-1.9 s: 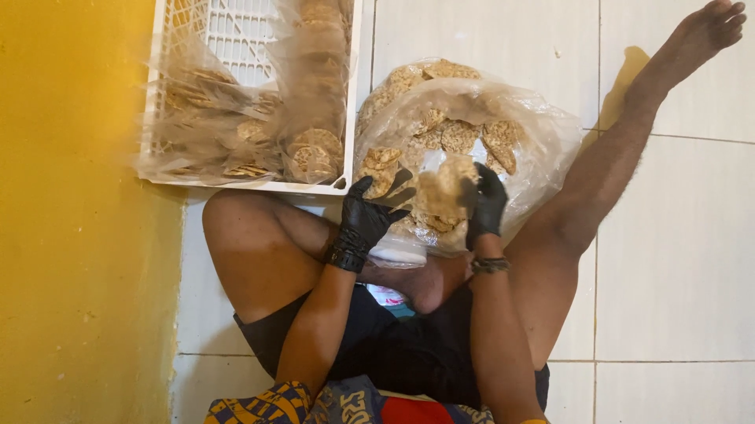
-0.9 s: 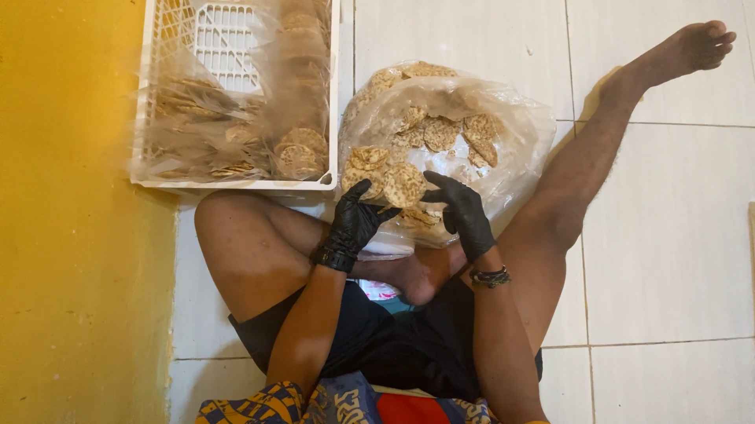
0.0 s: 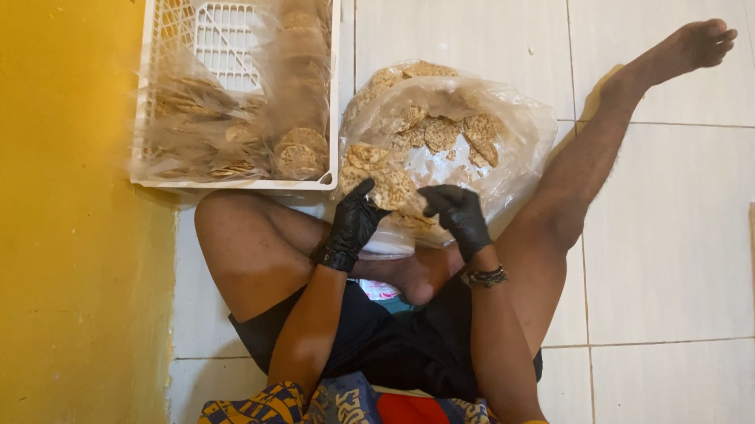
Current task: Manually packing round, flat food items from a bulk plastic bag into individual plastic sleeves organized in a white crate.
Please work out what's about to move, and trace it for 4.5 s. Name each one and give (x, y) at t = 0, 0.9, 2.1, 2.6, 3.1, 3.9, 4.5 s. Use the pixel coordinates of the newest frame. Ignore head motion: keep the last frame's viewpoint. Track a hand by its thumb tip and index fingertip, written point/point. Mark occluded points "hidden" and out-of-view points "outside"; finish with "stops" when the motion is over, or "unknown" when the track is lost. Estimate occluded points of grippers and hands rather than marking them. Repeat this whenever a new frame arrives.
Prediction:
round flat cracker: hidden hidden hidden (467, 158) (434, 174) (407, 178) (397, 178)
left hand: (366, 182)/(374, 179) (368, 182)/(377, 177) (362, 181)/(372, 175) (349, 172)/(364, 168) (359, 185)/(369, 181) (371, 191)/(378, 184) (370, 184)/(379, 182)
right hand: (430, 196)/(427, 191) (394, 197)/(406, 188) (398, 195)/(392, 158) (471, 168)/(484, 155) (453, 187)/(459, 182) (430, 185)/(440, 182) (422, 194)/(426, 184)

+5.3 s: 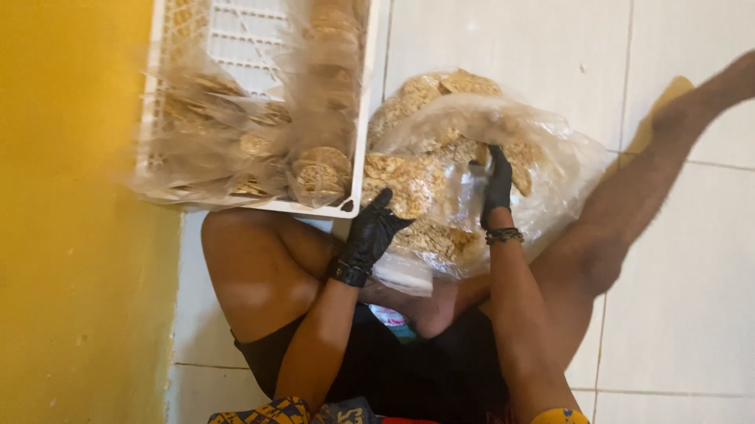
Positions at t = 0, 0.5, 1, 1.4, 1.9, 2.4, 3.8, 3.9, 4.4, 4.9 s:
round flat cracker: (470, 152) (463, 192) (474, 222) (450, 216) (425, 217) (428, 203) (420, 196) (421, 197) (419, 199) hidden
broken cracker piece: hidden hidden hidden hidden hidden hidden hidden hidden (516, 198) (430, 195)
left hand: (383, 202)/(388, 190) (377, 196)/(385, 187) (385, 201)/(391, 195) (387, 206)/(395, 201) (391, 211)/(398, 204) (393, 211)/(397, 205) (374, 200)/(394, 193) (377, 199)/(397, 194) (384, 197)/(399, 194) (395, 197)/(409, 199)
right hand: (471, 160)/(488, 143) (477, 195)/(489, 176) (484, 229)/(492, 223) (463, 226)/(468, 207) (450, 224)/(457, 216) (447, 218)/(455, 194) (438, 216)/(449, 203) (444, 216)/(455, 199) (516, 210)/(521, 213) (493, 217)/(494, 201)

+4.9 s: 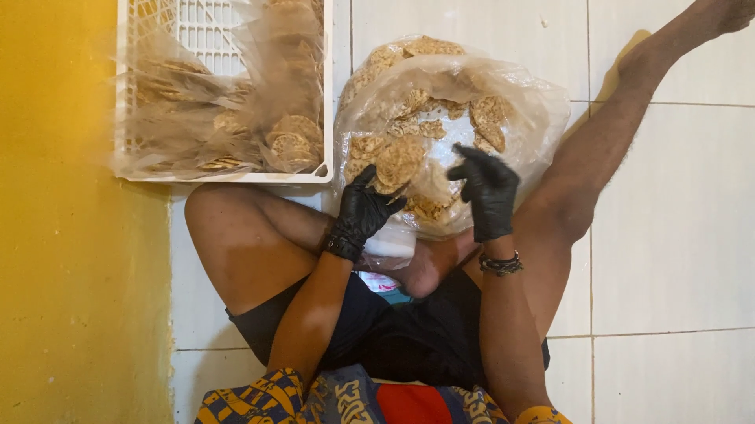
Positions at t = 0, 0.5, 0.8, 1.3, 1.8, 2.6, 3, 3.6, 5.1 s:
broken cracker piece: hidden hidden (455, 166) (472, 158) (449, 158) (411, 168) hidden hidden hidden
right hand: (462, 162)/(462, 146) (402, 195)/(422, 180) (455, 174)/(460, 143) (482, 157)/(494, 157) (452, 165)/(466, 163) (432, 185)/(434, 179) (415, 182)/(424, 178) (435, 172)/(450, 152) (450, 175)/(479, 136)

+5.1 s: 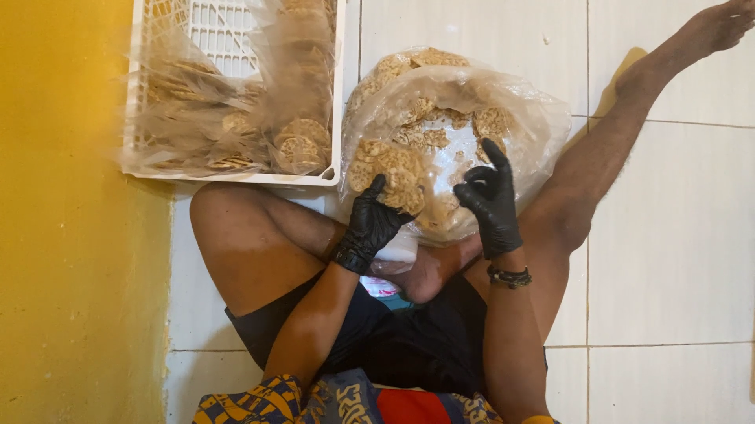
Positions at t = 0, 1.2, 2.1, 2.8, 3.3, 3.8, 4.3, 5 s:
clear plastic sleeve of round crackers: (390, 174) (423, 183) (426, 193) (425, 196) (425, 198) (427, 198) (421, 188) (247, 35)
left hand: (383, 170)/(399, 172) (393, 180)/(413, 192) (432, 161)/(438, 154) (418, 164)/(427, 157) (418, 167)/(421, 153) (407, 172)/(421, 172) (397, 207)/(394, 188) (247, 102)/(210, 47)
right hand: (455, 184)/(483, 147) (433, 197)/(449, 172) (453, 181)/(454, 172) (457, 177)/(457, 169) (449, 182)/(451, 172) (455, 172)/(462, 161) (459, 166)/(474, 153) (257, 75)/(276, 9)

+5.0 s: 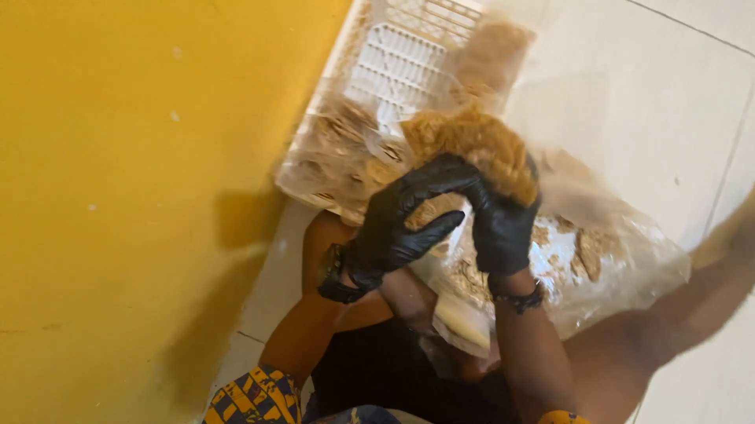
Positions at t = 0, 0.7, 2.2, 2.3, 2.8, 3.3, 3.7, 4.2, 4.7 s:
clear plastic sleeve of round crackers: (470, 153) (356, 89) (341, 94) (340, 93) (343, 107) (347, 122) stops
left hand: (457, 211)/(461, 175) (342, 110)/(348, 101) (355, 90)/(344, 49) (351, 88)/(341, 52) (348, 102)/(356, 59) (441, 213)/(452, 210) (463, 322)/(466, 307) (453, 305)/(458, 297) (460, 293)/(465, 277)
right hand: (458, 180)/(499, 142) (357, 96)/(362, 82) (359, 97)/(359, 91) (357, 98)/(358, 92) (373, 71)/(365, 58) (461, 192)/(445, 178) (508, 272)/(502, 261) (463, 327)/(467, 301) (467, 308)/(470, 301)

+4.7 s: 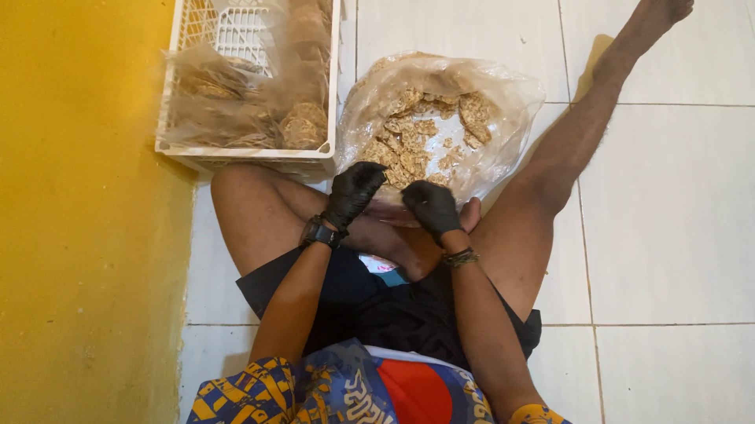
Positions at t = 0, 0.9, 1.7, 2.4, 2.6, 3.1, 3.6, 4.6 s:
empty clear plastic sleeve: (392, 198) (393, 194) (399, 197) (404, 202) (409, 192) (403, 173) (398, 185) (384, 168)
left hand: (384, 178)/(384, 166) (390, 190)/(382, 183) (392, 191)/(390, 189) (395, 196)/(391, 196) (399, 199)/(397, 196) (403, 198)/(397, 187) (403, 206)/(393, 209) (401, 159)/(400, 148)
right hand: (405, 198)/(406, 192) (400, 180)/(409, 182) (405, 182)/(407, 180) (406, 193)/(411, 186) (453, 177)/(438, 164) (402, 178)/(403, 172) (397, 202)/(403, 203) (421, 169)/(420, 166)

